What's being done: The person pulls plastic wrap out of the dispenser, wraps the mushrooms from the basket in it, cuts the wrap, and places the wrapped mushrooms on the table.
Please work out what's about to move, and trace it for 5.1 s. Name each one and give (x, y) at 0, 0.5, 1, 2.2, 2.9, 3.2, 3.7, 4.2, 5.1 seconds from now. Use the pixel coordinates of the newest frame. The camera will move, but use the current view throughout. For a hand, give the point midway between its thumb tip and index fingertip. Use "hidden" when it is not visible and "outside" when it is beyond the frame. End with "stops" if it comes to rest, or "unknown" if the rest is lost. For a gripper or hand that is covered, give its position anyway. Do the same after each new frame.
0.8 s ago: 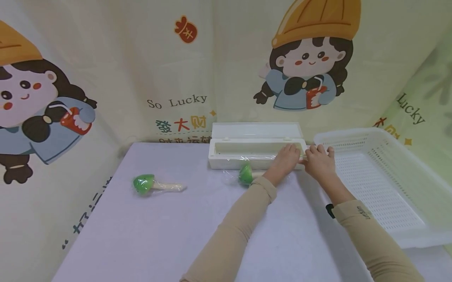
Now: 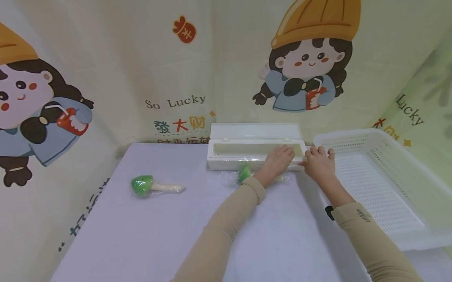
green-capped toy mushroom: (247, 174) (247, 174) (247, 174) (247, 174) (247, 174) (247, 174) (247, 174) (247, 174) (257, 189)
sheet of clear plastic wrap: (244, 166) (244, 166) (244, 167) (260, 170) (260, 170) (260, 170) (261, 170) (263, 175) (265, 186)
left hand: (292, 157) (290, 158) (288, 157) (222, 155) (207, 155) (209, 154) (238, 158) (239, 160) (244, 192)
right hand: (306, 161) (307, 162) (307, 162) (306, 161) (306, 161) (306, 161) (305, 161) (300, 166) (296, 199)

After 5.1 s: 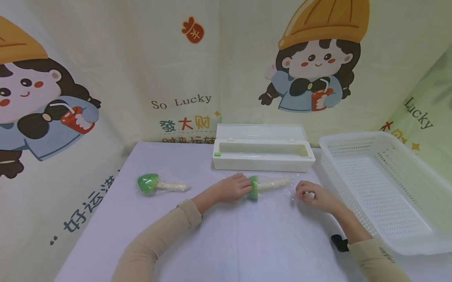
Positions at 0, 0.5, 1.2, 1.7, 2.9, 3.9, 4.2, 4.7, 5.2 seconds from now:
sheet of clear plastic wrap: (270, 186) (266, 188) (256, 186) (254, 186) (258, 185) (258, 185) (259, 186) (258, 186) (257, 190)
left hand: (248, 192) (248, 192) (247, 188) (235, 187) (257, 187) (256, 185) (253, 186) (249, 187) (249, 191)
right hand: (301, 200) (283, 193) (265, 187) (267, 186) (264, 190) (267, 178) (275, 176) (282, 183) (282, 190)

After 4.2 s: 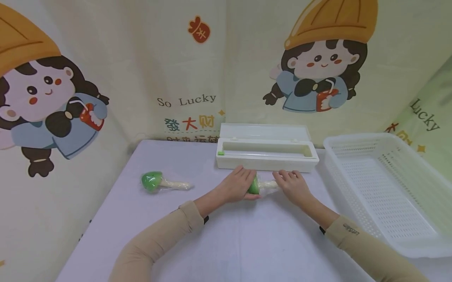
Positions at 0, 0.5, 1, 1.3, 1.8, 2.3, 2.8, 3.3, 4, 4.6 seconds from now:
green-capped toy mushroom: (262, 186) (260, 186) (260, 189) (260, 193) (258, 196) (257, 196) (257, 196) (234, 189) (154, 200) (150, 202)
sheet of clear plastic wrap: (263, 186) (262, 187) (261, 190) (260, 193) (259, 197) (258, 197) (257, 197) (235, 189) (155, 200) (151, 202)
left hand: (258, 186) (254, 187) (253, 191) (253, 193) (253, 196) (253, 196) (252, 195) (229, 189) (146, 201) (139, 202)
right hand: (279, 177) (286, 183) (286, 190) (284, 194) (275, 199) (264, 200) (265, 200) (246, 192) (172, 202) (164, 203)

